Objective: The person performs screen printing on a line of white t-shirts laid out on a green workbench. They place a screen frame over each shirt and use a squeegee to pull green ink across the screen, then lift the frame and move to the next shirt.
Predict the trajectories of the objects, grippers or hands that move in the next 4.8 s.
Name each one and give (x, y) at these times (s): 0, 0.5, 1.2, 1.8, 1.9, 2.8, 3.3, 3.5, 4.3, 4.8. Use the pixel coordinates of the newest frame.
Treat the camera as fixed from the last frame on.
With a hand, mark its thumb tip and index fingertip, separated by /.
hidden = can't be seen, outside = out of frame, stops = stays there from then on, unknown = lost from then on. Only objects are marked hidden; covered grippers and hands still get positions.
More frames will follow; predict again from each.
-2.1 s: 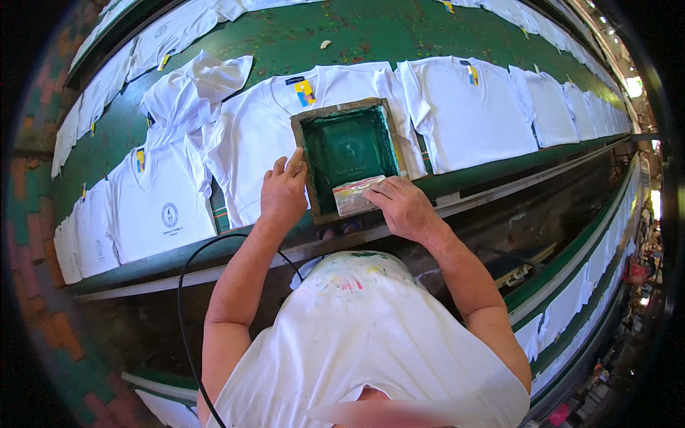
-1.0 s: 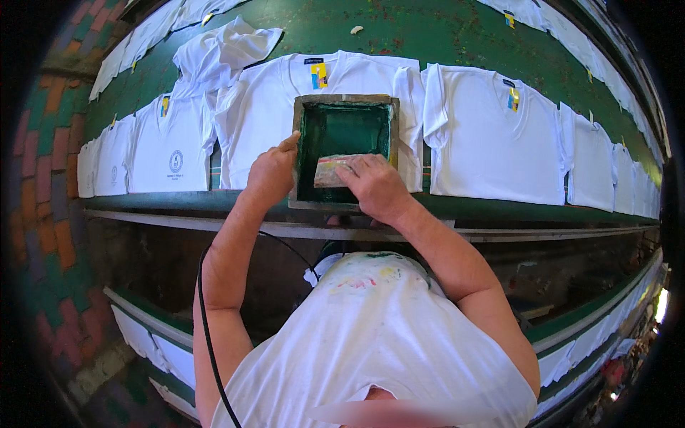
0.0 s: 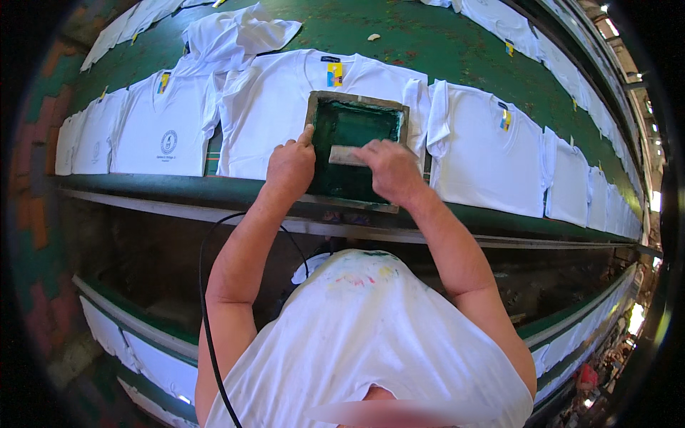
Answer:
wooden screen printing frame with green mesh: (354, 150) (353, 149) (355, 143) (355, 150) (355, 149) (522, 194) (515, 188) (513, 188) (512, 186) (524, 190)
paint-stained squeegee: (353, 156) (359, 125) (346, 188) (350, 197) (349, 199) (510, 232) (505, 225) (503, 223) (499, 221) (519, 222)
left hand: (302, 157)/(304, 154) (304, 154)/(306, 149) (308, 152)/(306, 129) (307, 161)/(314, 141) (306, 162)/(312, 142) (493, 202)/(504, 188) (485, 197)/(494, 188) (484, 195)/(490, 186) (478, 191)/(481, 183) (481, 175)/(489, 153)
right hand: (376, 168)/(358, 152) (380, 130)/(362, 120) (362, 200)/(348, 183) (399, 176)/(410, 157) (393, 178)/(403, 160) (533, 221)/(535, 209) (526, 211)/(529, 199) (524, 209)/(527, 196) (519, 210)/(525, 196) (524, 229)/(531, 214)

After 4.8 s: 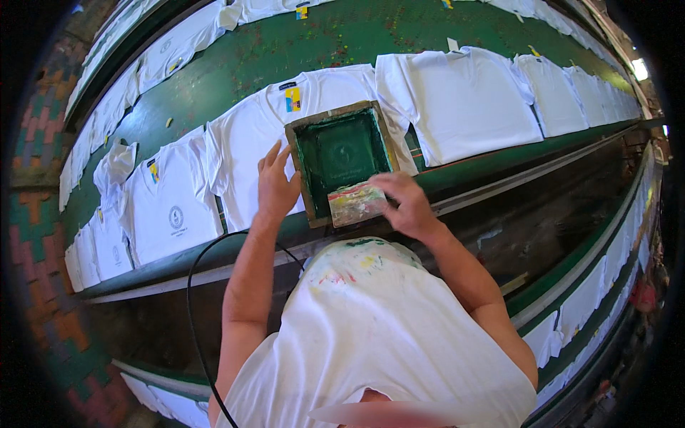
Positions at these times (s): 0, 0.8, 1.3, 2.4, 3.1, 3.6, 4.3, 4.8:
wooden screen printing frame with green mesh: (342, 160) (344, 164) (344, 160) (343, 162) (343, 163) (343, 159) (345, 163) (427, 123)
paint-stained squeegee: (358, 203) (345, 153) (347, 174) (346, 167) (336, 133) (351, 201) (361, 213) (437, 178)
left hand: (296, 174)/(289, 148) (300, 172)/(303, 164) (292, 178)/(297, 165) (298, 180)/(302, 165) (299, 183)/(302, 166) (305, 178)/(298, 159) (306, 186)/(307, 170) (375, 145)/(373, 129)
right hand: (377, 205)/(373, 184) (369, 152)/(354, 146) (366, 179)/(347, 172) (373, 166)/(349, 161) (360, 132)/(340, 128) (372, 206)/(351, 196) (394, 165)/(392, 149) (463, 142)/(461, 122)

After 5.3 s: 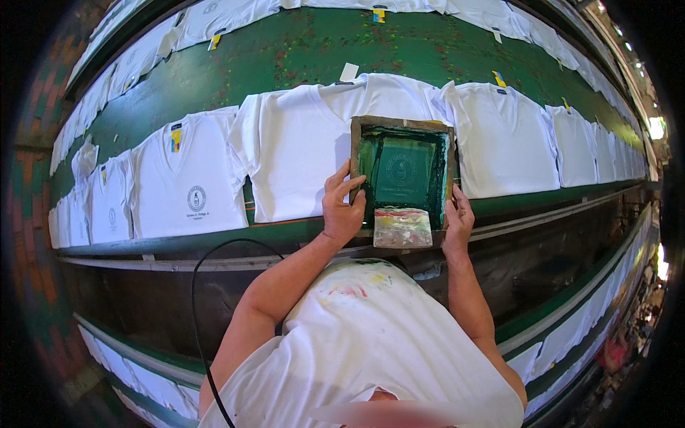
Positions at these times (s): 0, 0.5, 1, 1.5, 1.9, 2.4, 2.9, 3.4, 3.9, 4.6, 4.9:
wooden screen printing frame with green mesh: (401, 177) (387, 164) (385, 166) (382, 165) (383, 165) (389, 166) (384, 166) (378, 166) (383, 166) stops
paint-stained squeegee: (402, 228) (395, 215) (393, 216) (390, 215) (395, 212) (394, 192) (386, 136) (389, 201) (383, 137) (387, 128) (388, 164)
left hand: (360, 194)/(363, 179) (349, 188)/(352, 175) (346, 190)/(347, 177) (343, 186)/(343, 174) (343, 177)/(339, 158) (341, 179)/(345, 167) (334, 179)/(340, 165) (330, 181)/(336, 166) (337, 182)/(342, 166) (340, 180)/(343, 171) (343, 177)/(343, 162)
right hand: (447, 199)/(452, 183) (428, 189)/(438, 169) (423, 192)/(433, 172) (421, 189)/(431, 168) (414, 216)/(417, 191) (416, 196)/(405, 186) (405, 141)/(390, 131) (403, 213)/(392, 200) (403, 140)/(387, 132) (407, 133)/(390, 123) (408, 166)/(389, 159)

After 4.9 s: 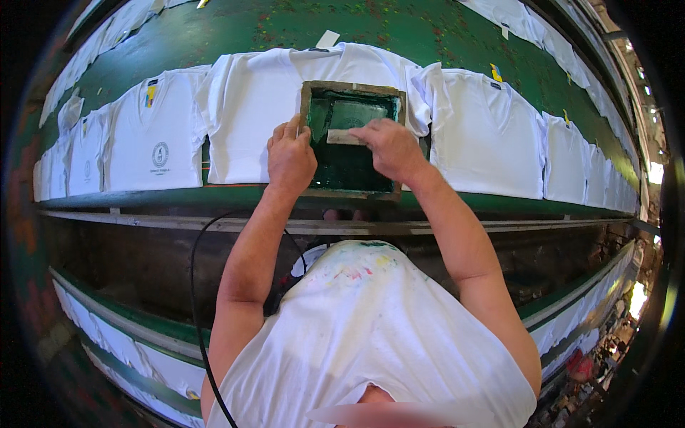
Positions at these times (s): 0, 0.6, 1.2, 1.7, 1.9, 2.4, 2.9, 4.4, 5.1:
wooden screen printing frame with green mesh: (351, 139) (353, 137) (352, 139) (476, 158) (509, 176) (507, 168) (503, 170) (508, 168) (498, 168)
paint-stained squeegee: (351, 137) (348, 185) (350, 190) (474, 205) (506, 216) (508, 207) (505, 206) (517, 199) (516, 146)
left hand: (303, 145)/(306, 130) (307, 145)/(309, 126) (303, 151)/(310, 135) (441, 165)/(449, 153) (485, 184)/(494, 171) (485, 178)/(490, 169) (480, 177)/(483, 168) (481, 146)/(497, 121) (474, 150)/(489, 122)
right hand: (372, 143)/(353, 132) (361, 205)/(352, 182) (397, 166)/(401, 146) (503, 187)/(506, 171) (529, 200)/(529, 188) (526, 192)/(528, 179) (521, 193)/(525, 179) (524, 211)/(522, 198) (523, 154)/(517, 144)

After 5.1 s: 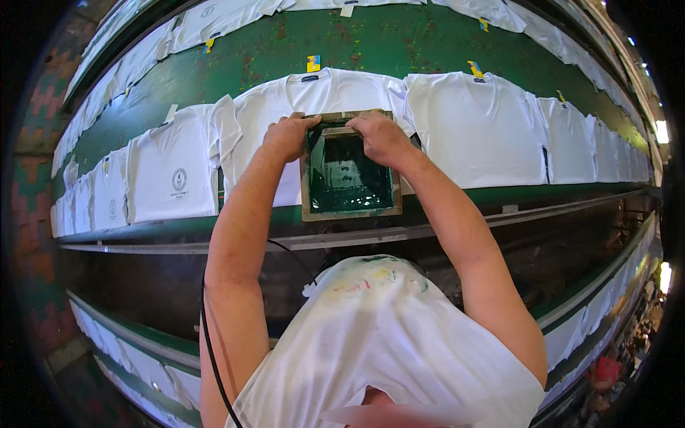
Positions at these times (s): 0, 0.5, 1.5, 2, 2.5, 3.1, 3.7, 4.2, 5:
wooden screen printing frame with green mesh: (350, 166) (344, 164) (350, 164) (351, 162) (351, 163) (351, 160) (348, 160) (471, 149) (507, 152)
paint-stained squeegee: (345, 132) (346, 187) (347, 149) (352, 183) (347, 150) (351, 203) (352, 208) (472, 192) (510, 188)
left hand: (299, 155)/(318, 119) (294, 156)/(314, 118) (302, 157)/(318, 117) (303, 152)/(320, 114) (303, 148)/(319, 115) (310, 159)/(300, 136) (306, 176)/(307, 156) (436, 157)/(437, 137) (484, 164)/(488, 152)
right hand: (365, 138)/(350, 128) (363, 197)/(348, 185) (370, 154)/(349, 142) (375, 182)/(355, 174) (370, 153)/(351, 145) (364, 217)/(352, 201) (391, 180)/(397, 157) (501, 172)/(504, 154) (528, 173)/(529, 159)

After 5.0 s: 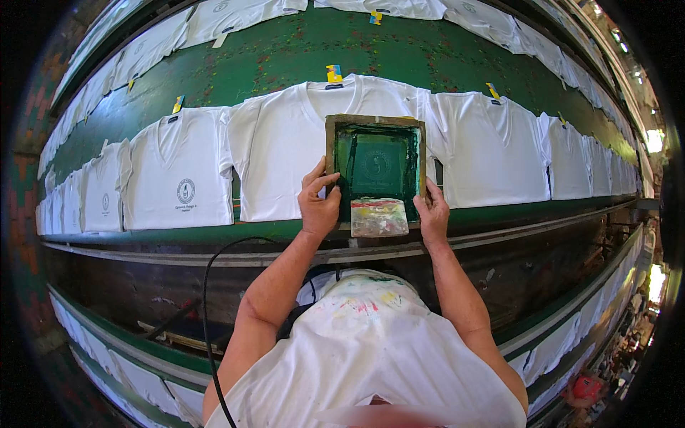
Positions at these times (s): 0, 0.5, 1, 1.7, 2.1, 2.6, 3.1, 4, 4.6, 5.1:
wooden screen printing frame with green mesh: (376, 171) (370, 172) (368, 170) (372, 169) (373, 171) (369, 171) (365, 172) (374, 168) (375, 157) (375, 155)
paint-stained squeegee: (379, 217) (375, 217) (371, 217) (375, 213) (380, 187) (370, 153) (367, 191) (375, 146) (380, 199) (368, 238)
left hand: (335, 189)/(338, 175) (331, 188)/(332, 175) (328, 188)/(329, 176) (332, 188)/(330, 163) (329, 192)/(333, 165) (321, 192)/(326, 168) (320, 188)/(323, 175) (337, 181)/(336, 177) (341, 181)/(336, 167) (338, 175)/(335, 160)
right hand: (415, 196)/(424, 177) (409, 199)/(420, 176) (404, 201)/(418, 176) (394, 226)/(383, 209) (400, 193)/(387, 183) (388, 162)/(373, 151) (391, 188)/(374, 181) (401, 145)/(381, 140) (401, 204)/(381, 194) (375, 246)/(377, 232)

